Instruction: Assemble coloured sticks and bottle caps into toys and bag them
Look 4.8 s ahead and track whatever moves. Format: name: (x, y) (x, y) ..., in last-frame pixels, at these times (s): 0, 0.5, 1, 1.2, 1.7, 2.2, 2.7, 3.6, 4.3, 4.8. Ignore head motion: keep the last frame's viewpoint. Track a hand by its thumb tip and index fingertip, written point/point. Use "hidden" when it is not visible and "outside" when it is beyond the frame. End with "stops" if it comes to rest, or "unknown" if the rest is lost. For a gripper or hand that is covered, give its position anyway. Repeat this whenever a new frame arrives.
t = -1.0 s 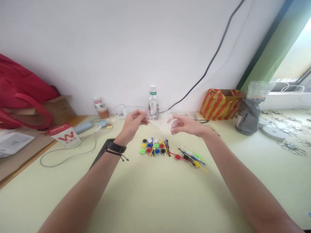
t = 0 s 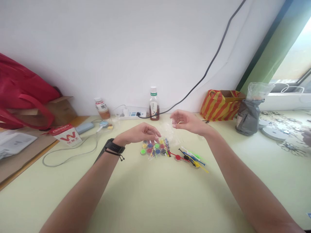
clear plastic bag: (164, 134) (164, 131) (163, 126) (163, 127) (163, 133) (167, 125) (163, 128) (163, 132) stops
green stick-and-cap toy: (197, 157) (197, 157) (197, 157) (197, 157) (197, 157) (197, 157) (197, 157) (189, 122) (160, 139) (159, 138)
left hand: (159, 139)/(161, 138) (160, 136)/(163, 133) (159, 129)/(161, 129) (158, 125)/(163, 124) (164, 127)/(169, 128) (172, 145)/(173, 116) (161, 140)/(159, 120) (159, 143)/(164, 126) (157, 143)/(167, 130) (157, 142)/(166, 128)
right hand: (174, 128)/(172, 121) (169, 121)/(174, 127) (168, 121)/(171, 123) (167, 123)/(165, 128) (171, 141)/(157, 133) (174, 110)/(159, 123) (183, 146)/(186, 144) (197, 121)/(197, 120) (188, 116)/(183, 114) (191, 115)/(187, 114)

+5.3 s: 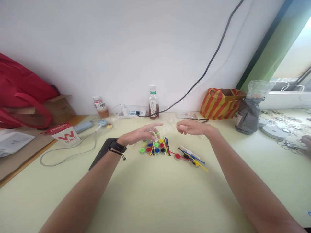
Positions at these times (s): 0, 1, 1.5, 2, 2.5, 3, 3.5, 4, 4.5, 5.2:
clear plastic bag: (163, 129) (162, 130) (162, 133) (160, 133) (161, 127) (165, 129) (167, 130) (171, 130) (168, 128) (171, 122)
green stick-and-cap toy: (157, 135) (156, 137) (154, 137) (152, 137) (150, 137) (155, 137) hidden hidden hidden (168, 130)
red stick-and-cap toy: (178, 156) (188, 114) (165, 131) (158, 135) (155, 133) (157, 133) (160, 133) (162, 133) (162, 129) (169, 124)
white stick-and-cap toy: (189, 151) (189, 151) (189, 151) (189, 151) (189, 151) (189, 151) (187, 128) (178, 126) (170, 134) (167, 140)
left hand: (155, 138)/(164, 125) (154, 141)/(165, 126) (157, 144)/(170, 129) (159, 138)/(168, 128) (160, 129)/(161, 134) (162, 132)/(162, 133) (162, 136)/(163, 136) (167, 138)/(169, 134) (167, 132)/(170, 128) (171, 143)/(174, 125)
right hand: (178, 129)/(181, 134) (192, 115)/(191, 115) (171, 129)/(171, 128) (167, 126)/(170, 130) (178, 117)/(180, 119) (183, 150)/(183, 149) (191, 121)/(193, 123) (183, 117)/(185, 121) (175, 125)/(176, 126) (176, 111)/(175, 112)

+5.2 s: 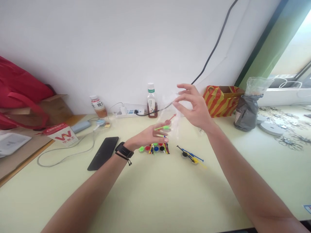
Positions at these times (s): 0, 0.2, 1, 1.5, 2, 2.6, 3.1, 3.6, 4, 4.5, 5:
clear plastic bag: (169, 120) (171, 121) (165, 154) (165, 155) (164, 152) (162, 151) (163, 151) (163, 152) (164, 153) (165, 154) (162, 151)
red stick-and-cap toy: (168, 122) (170, 122) (165, 155) hidden hidden hidden hidden hidden hidden hidden hidden
white stick-and-cap toy: (165, 138) (174, 129) (169, 160) (170, 163) (168, 160) (167, 157) (167, 157) (167, 158) (167, 161) (168, 162) (165, 159)
blue and black stick-and-cap toys: (188, 155) (188, 155) (189, 155) (193, 145) (191, 116) (155, 141) (162, 143) (163, 154) (163, 158) (164, 159) (161, 156)
yellow stick-and-cap toy: (195, 161) (195, 161) (195, 161) (195, 161) (195, 161) (195, 161) (195, 161) (195, 161) (195, 161) (196, 162) (185, 141)
left hand: (169, 141)/(173, 123) (166, 134)/(168, 118) (173, 165)/(173, 160) (173, 167)/(172, 158) (173, 168)/(172, 157) (172, 162)/(170, 152) (171, 162)/(169, 152) (172, 165)/(170, 152) (172, 166)/(168, 160) (173, 167)/(168, 160) (171, 160)/(166, 156)
right hand: (174, 109)/(173, 110) (172, 114)/(172, 117) (182, 156)/(184, 154) (185, 140)/(188, 142) (198, 108)/(199, 111) (154, 139)/(157, 139) (167, 134)/(164, 136) (168, 140)/(165, 141) (184, 132)/(184, 131) (191, 155)/(189, 150) (188, 131)/(187, 129)

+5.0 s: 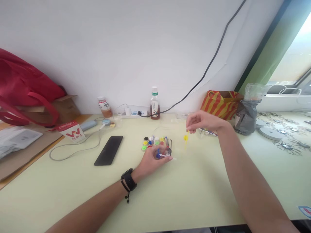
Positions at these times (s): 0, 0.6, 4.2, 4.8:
yellow stick-and-cap toy: (186, 137) (164, 136) hidden (164, 150)
right hand: (189, 131)/(188, 129) (167, 134)/(168, 132) unknown

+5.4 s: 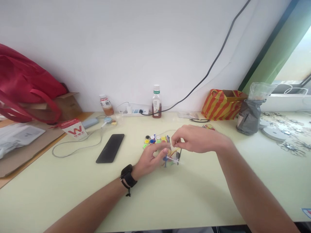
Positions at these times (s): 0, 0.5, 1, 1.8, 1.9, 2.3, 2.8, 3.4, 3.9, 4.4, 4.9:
clear plastic bag: (171, 155) (170, 161) (171, 165) (168, 162) (168, 163) (168, 166) (170, 162) (171, 162) (167, 158) (171, 161) (170, 159)
green stick-and-cap toy: hidden (170, 167) (170, 173) (166, 171) (167, 172) (167, 176) (169, 171) (170, 172) (166, 167) (172, 170) (169, 168)
red stick-and-cap toy: hidden (166, 165) (166, 170) (163, 169) (163, 170) (164, 172) (166, 167) (167, 168) (163, 162) (168, 167) (165, 163)
white stick-and-cap toy: (172, 160) (174, 163) (174, 169) (171, 167) (171, 168) (171, 172) (173, 166) (174, 167) (170, 163) (175, 164) (172, 162)
blue and black stick-and-cap toys: (171, 157) (171, 160) (170, 165) (168, 162) (168, 163) (168, 166) (169, 162) (170, 162) (166, 159) (170, 161) (169, 158)
yellow stick-and-cap toy: (172, 153) (172, 155) (172, 160) (170, 158) (170, 158) (169, 163) (171, 158) (172, 159) (168, 155) stops
left hand: (167, 150)/(173, 148) (167, 152)/(171, 149) (165, 150)/(169, 146) (160, 139)/(164, 140) (161, 140)/(164, 141) (167, 147)/(166, 143) (166, 144)/(165, 145) (165, 146)/(165, 146) (161, 142)/(163, 141) (165, 146)/(165, 145) (164, 146)/(164, 143)
right hand: (179, 146)/(177, 151) (176, 149)/(173, 144) (181, 153)/(179, 154) (179, 145)/(175, 146) (180, 146)/(175, 148) (175, 146)/(172, 150) (175, 148)/(175, 149) (175, 146)/(175, 146) (177, 144)/(174, 144) (175, 146)/(174, 142) (178, 145)/(175, 144)

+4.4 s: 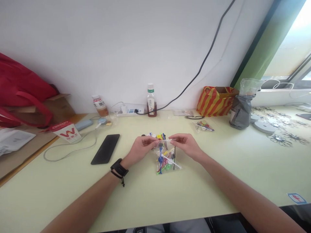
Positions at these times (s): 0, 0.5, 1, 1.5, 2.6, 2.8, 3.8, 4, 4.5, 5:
clear plastic bag: (167, 158) (165, 156) (164, 159) (166, 159) (163, 162) (163, 163) (196, 145) (193, 147) (197, 140) (201, 127)
left hand: (159, 144)/(160, 143) (159, 144)/(159, 141) (159, 144)/(159, 145) (161, 146)/(161, 144) (164, 149)/(166, 148) (164, 150)/(165, 151) (156, 138)/(143, 147) (147, 132)/(137, 145) (148, 133)/(142, 137) (152, 143)/(154, 135)
right hand: (170, 143)/(169, 140) (172, 142)/(170, 141) (168, 145)/(167, 145) (170, 143)/(169, 147) (167, 148)/(167, 151) (166, 151)/(166, 153) (184, 147)/(177, 149) (185, 144)/(186, 142) (193, 140)/(192, 138) (196, 132)/(196, 126)

